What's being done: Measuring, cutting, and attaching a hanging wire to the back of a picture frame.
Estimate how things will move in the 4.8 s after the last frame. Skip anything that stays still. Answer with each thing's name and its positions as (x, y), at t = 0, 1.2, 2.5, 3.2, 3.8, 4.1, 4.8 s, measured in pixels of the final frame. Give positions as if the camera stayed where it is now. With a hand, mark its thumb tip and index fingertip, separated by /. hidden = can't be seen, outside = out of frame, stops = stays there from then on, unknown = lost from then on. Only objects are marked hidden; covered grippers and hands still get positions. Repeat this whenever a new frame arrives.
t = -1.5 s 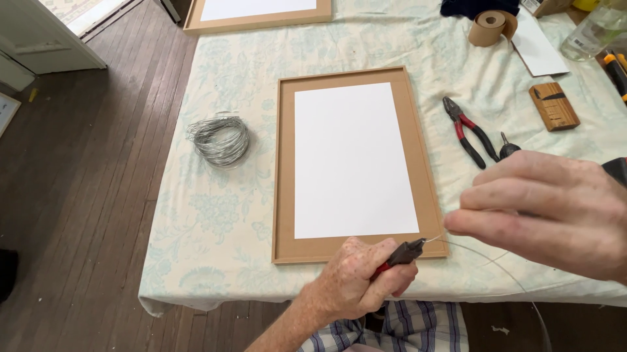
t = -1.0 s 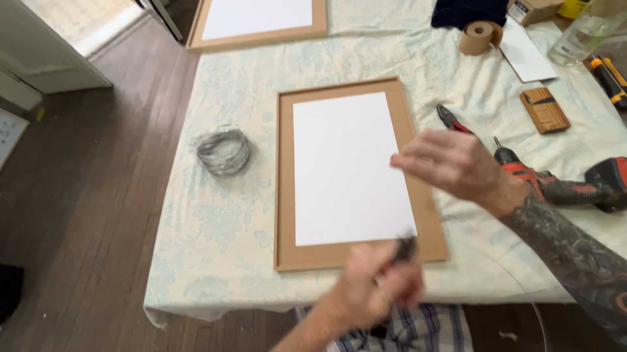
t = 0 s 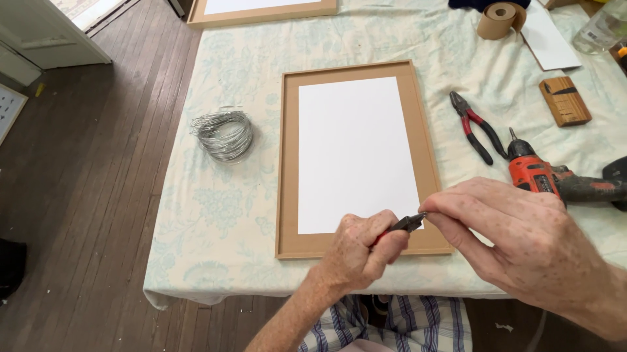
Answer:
single strand of silver wire: (542, 323) (552, 315) (543, 330) (545, 330) (435, 233) (499, 245) (546, 336)
left hand: (404, 232)/(392, 244) (399, 234)/(396, 256) (404, 235)/(400, 251) stops
right hand: (431, 219)/(429, 202) (431, 216)/(427, 220) (440, 220)/(439, 214) (452, 227)/(443, 212) (438, 229)/(447, 206) (445, 225)/(448, 220) (448, 228)/(446, 217)

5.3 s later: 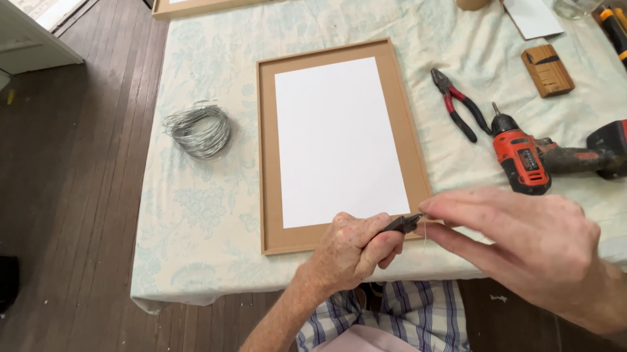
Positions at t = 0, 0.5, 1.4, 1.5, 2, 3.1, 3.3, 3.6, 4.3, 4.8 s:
small red-handled pliers: (396, 226) (403, 227) (398, 229) (399, 229) (400, 232) (393, 225) (400, 220) (408, 246) (421, 235) (411, 232)
single strand of silver wire: (425, 225) (433, 218) (533, 297) (539, 301) (531, 297) (576, 231) (559, 286) (533, 209) (392, 151) (386, 125)
left hand: (393, 231)/(396, 251) (400, 233)/(396, 248) (394, 233)/(396, 251) (394, 232)/(396, 252) (398, 234)/(396, 251) (369, 229)/(416, 251) (360, 202)/(384, 205) (379, 231)/(379, 236) (385, 219)/(386, 217) (396, 221)/(392, 215)
right hand: (424, 230)/(428, 208) (431, 208)/(438, 238) (432, 239)/(424, 230) (428, 243)/(422, 222) (429, 216)/(435, 226) (389, 231)/(363, 225) (392, 230)/(380, 249) (397, 255)/(414, 279) (407, 245)/(394, 228) (398, 241)/(398, 218)

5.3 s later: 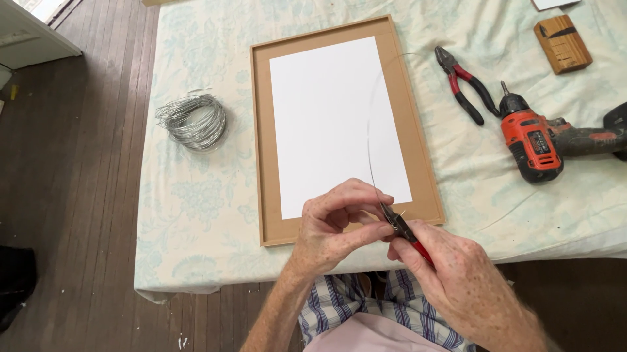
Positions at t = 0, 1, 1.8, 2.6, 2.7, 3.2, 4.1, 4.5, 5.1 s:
small red-handled pliers: (407, 233) (418, 233) (448, 202) (444, 199) (458, 198) (487, 220) outside outside (588, 198)
single strand of silver wire: (377, 83) (359, 146) (335, 167) (333, 199) (361, 189) (343, 64) (382, 144) (412, 118) (378, 122)
left hand: (390, 231)/(389, 203) (400, 229)/(396, 195) (397, 208)/(413, 200) (408, 219)/(428, 223) (404, 227)/(410, 217) (409, 232)/(407, 226) (406, 226)/(405, 221) (399, 223)/(399, 215) (386, 213)/(386, 201)
right hand: (397, 246)/(394, 252) (400, 235)/(396, 220) (411, 209)/(401, 202) (411, 219)/(402, 215) (409, 226)/(408, 209) (419, 221)/(425, 212) (575, 205)/(574, 196) (583, 199)/(582, 193) (480, 103)/(497, 87)

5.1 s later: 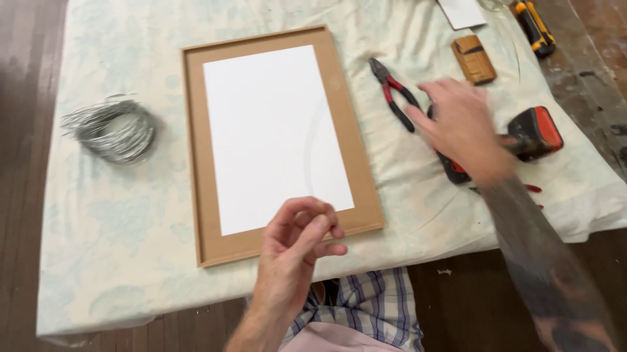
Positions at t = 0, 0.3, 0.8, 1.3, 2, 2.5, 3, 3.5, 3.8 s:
large red-and-black pliers: (393, 89) (394, 76) (380, 159) (410, 167) (410, 190) (374, 182) (370, 188) (382, 207) (386, 216)
single strand of silver wire: (313, 132) (341, 61) (389, 143) (463, 150) (485, 220) (501, 243) (500, 260) (536, 288) (558, 291)
left hand: (326, 223)/(325, 211) (316, 217)/(317, 203) (334, 212)/(338, 200) (337, 220)/(325, 223) (312, 209)/(312, 211) (349, 250)/(351, 242) (348, 250)/(355, 244) (364, 289)/(380, 276) (372, 299)/(392, 285)
right hand: (410, 112)/(424, 97) (384, 83)/(396, 86) (354, 175)/(357, 159) (377, 167)/(390, 157) (403, 186)/(376, 176) (356, 166)/(354, 159) (348, 176)/(353, 164) (337, 179)/(350, 183) (346, 188)/(356, 197)

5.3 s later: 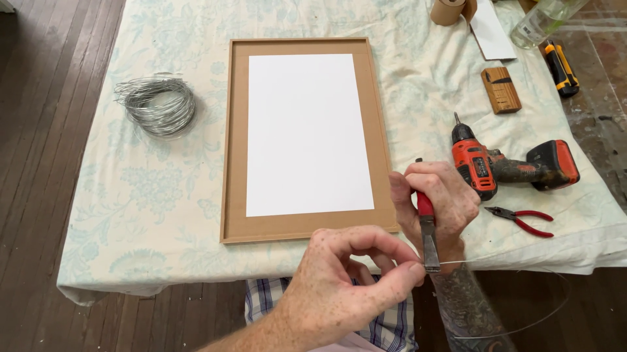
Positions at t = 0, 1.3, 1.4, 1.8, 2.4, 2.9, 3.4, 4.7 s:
large red-and-black pliers: (425, 211) (418, 216) (405, 208) (428, 87) hidden hidden hidden (440, 106)
single strand of silver wire: (558, 276) (566, 294) (573, 281) (407, 189) (321, 161) (303, 138) (302, 132) (315, 220)
left hand: (418, 270)/(416, 273) (403, 273)/(405, 275) (399, 263)/(395, 265) (268, 230)/(269, 229) (238, 280)/(249, 273) (201, 228)/(191, 221) (214, 230)/(205, 217) (223, 244)/(219, 220)
right hand: (395, 171)/(407, 188) (390, 174)/(399, 201) (363, 187)/(385, 188) (416, 92)/(439, 93) (279, 268)/(272, 258) (241, 216)/(237, 212) (244, 211)/(236, 211) (396, 212)/(398, 215)

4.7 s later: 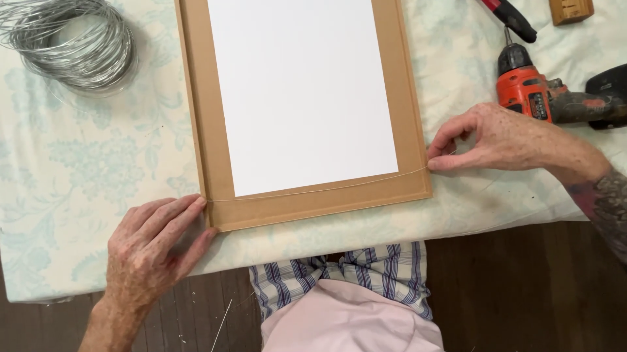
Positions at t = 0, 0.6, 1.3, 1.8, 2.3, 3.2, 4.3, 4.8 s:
small red-handled pliers: (569, 162) (569, 162) (569, 162) (569, 162) (569, 162) (569, 162) (588, 266) (506, 278)
single strand of silver wire: (328, 188) (328, 191) (328, 195) (330, 192) (329, 193) (392, 215) outside outside
left hand: (213, 228)/(202, 200) (215, 227)/(202, 202) (220, 230)/(204, 202) (218, 226)/(205, 200) (220, 226)/(206, 200) (420, 126)/(446, 70) outside outside
right hand: (432, 169)/(432, 170) (433, 167)/(438, 172) (433, 166)/(437, 171) (437, 163)/(442, 169) (435, 166)/(448, 169) (449, 103)/(459, 78) (612, 256)/(553, 260) (496, 301)/(458, 259)

